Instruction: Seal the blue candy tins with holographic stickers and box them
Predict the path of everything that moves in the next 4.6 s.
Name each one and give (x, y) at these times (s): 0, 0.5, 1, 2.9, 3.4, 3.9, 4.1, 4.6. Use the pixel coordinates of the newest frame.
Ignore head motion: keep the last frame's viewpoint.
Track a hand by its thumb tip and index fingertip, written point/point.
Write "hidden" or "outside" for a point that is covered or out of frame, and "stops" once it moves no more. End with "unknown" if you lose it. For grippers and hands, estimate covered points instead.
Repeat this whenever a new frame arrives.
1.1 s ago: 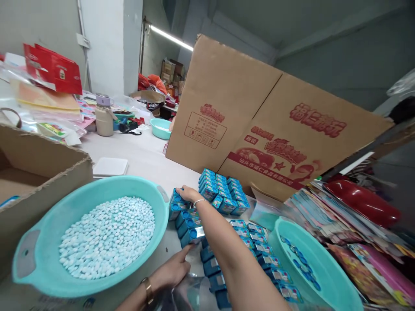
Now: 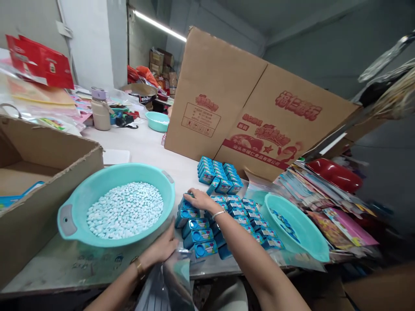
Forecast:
row of blue candy tins: (195, 225) (200, 224) (201, 227) (215, 225) stops
holographic sticker sheet: (167, 283) (179, 289) (181, 296) outside outside outside outside outside
left hand: (178, 240)/(175, 218) (172, 237)/(173, 230) (194, 264)/(189, 271) unknown
right hand: (185, 196)/(188, 195) (210, 205)/(207, 193) (207, 258)/(216, 229) outside unknown

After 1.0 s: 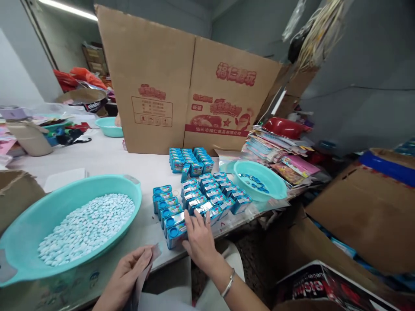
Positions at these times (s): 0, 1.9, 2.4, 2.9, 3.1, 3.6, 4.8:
holographic sticker sheet: (148, 281) (274, 248) (263, 265) (251, 283) (246, 295) (248, 293) (263, 305)
right hand: (181, 239)/(184, 211) (291, 272)/(289, 237) unknown

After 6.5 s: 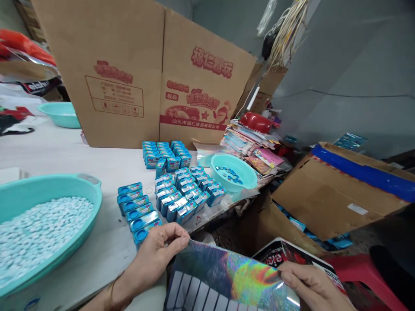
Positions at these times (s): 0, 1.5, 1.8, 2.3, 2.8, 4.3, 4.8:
holographic sticker sheet: (227, 281) (182, 265) (156, 258) (158, 304) (145, 298) (134, 264) (133, 271)
holographic sticker strip: hidden hidden (186, 241) (182, 245) (147, 252) (141, 239) (144, 237)
left hand: (190, 235)/(188, 246) (169, 237)/(174, 259) (171, 222)/(165, 244) (150, 263)/(155, 251) (129, 273)/(137, 272) (130, 239)/(127, 260) (136, 235)/(134, 255)

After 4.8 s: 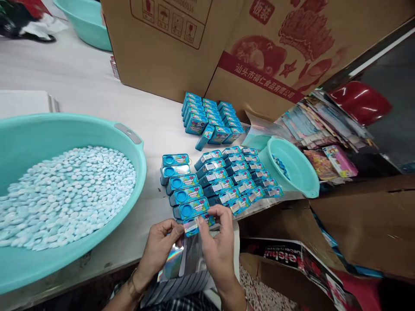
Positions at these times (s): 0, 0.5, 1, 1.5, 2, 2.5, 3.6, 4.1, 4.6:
holographic sticker sheet: (185, 268) (183, 285) (191, 300) (187, 297) (187, 297) (182, 294) (177, 271) (183, 306) (187, 300)
holographic sticker strip: (193, 226) (199, 215) stops
holographic sticker strip: hidden hidden hidden hidden (188, 266) (186, 243) (191, 204) stops
left hand: (185, 223)/(180, 241) (181, 237)/(180, 242) (188, 264)/(192, 266) (183, 261)/(183, 273) (184, 256)/(183, 262) (170, 254)/(179, 258) (162, 222)/(174, 224) (165, 250)/(159, 221) (163, 251)/(152, 219)
right hand: (205, 217)/(208, 214) (209, 258)/(208, 248) (197, 273)/(190, 269) (197, 276)/(184, 269) (200, 278)/(190, 279) (200, 232)/(199, 237) (200, 235)/(198, 221) (177, 275)/(167, 263) (179, 274)/(170, 267)

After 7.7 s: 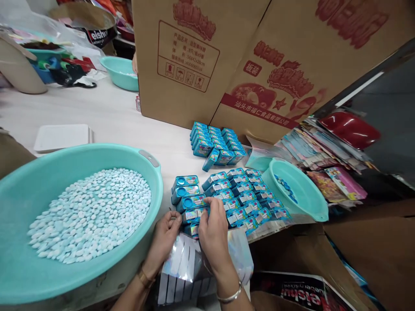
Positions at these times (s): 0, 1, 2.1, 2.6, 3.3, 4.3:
holographic sticker sheet: (195, 270) outside outside (221, 307) (193, 269) (195, 243)
holographic sticker strip: hidden hidden hidden outside (193, 227) (185, 203)
left hand: (184, 215)/(181, 222) (210, 292)/(216, 280) (204, 280)/(208, 269) (197, 254)/(190, 267) (169, 230)/(186, 226) (178, 203)/(177, 215)
right hand: (208, 210)/(204, 202) (214, 288)/(207, 279) (211, 282)/(205, 278) outside (209, 221)/(208, 227) (198, 194)/(197, 201)

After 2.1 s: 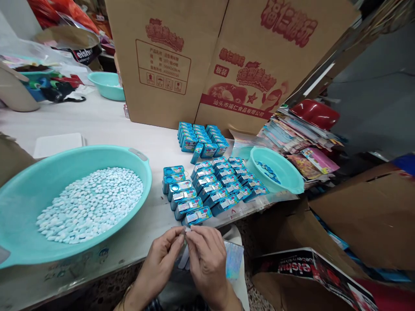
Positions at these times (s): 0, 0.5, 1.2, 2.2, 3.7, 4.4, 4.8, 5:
holographic sticker sheet: (204, 259) (198, 251) (178, 231) (181, 215) (202, 298) (191, 270) (191, 274) (197, 258)
holographic sticker strip: hidden (191, 258) (177, 201) (173, 187) (179, 187) stops
holographic sticker strip: hidden hidden hidden hidden hidden hidden (200, 248) (202, 235)
left hand: (187, 237)/(192, 232) (181, 220)/(178, 233) (156, 203)/(173, 205) (166, 187)/(167, 198) (206, 250)/(202, 265) (193, 242)/(192, 252) (186, 231)/(184, 244) (176, 231)/(183, 216)
right hand: (193, 238)/(186, 235) (199, 253)/(191, 258) (186, 191)/(188, 198) (183, 178)/(183, 184) (216, 257)/(206, 252) (204, 251)/(197, 249) (211, 257)/(207, 261) (220, 228)/(220, 238)

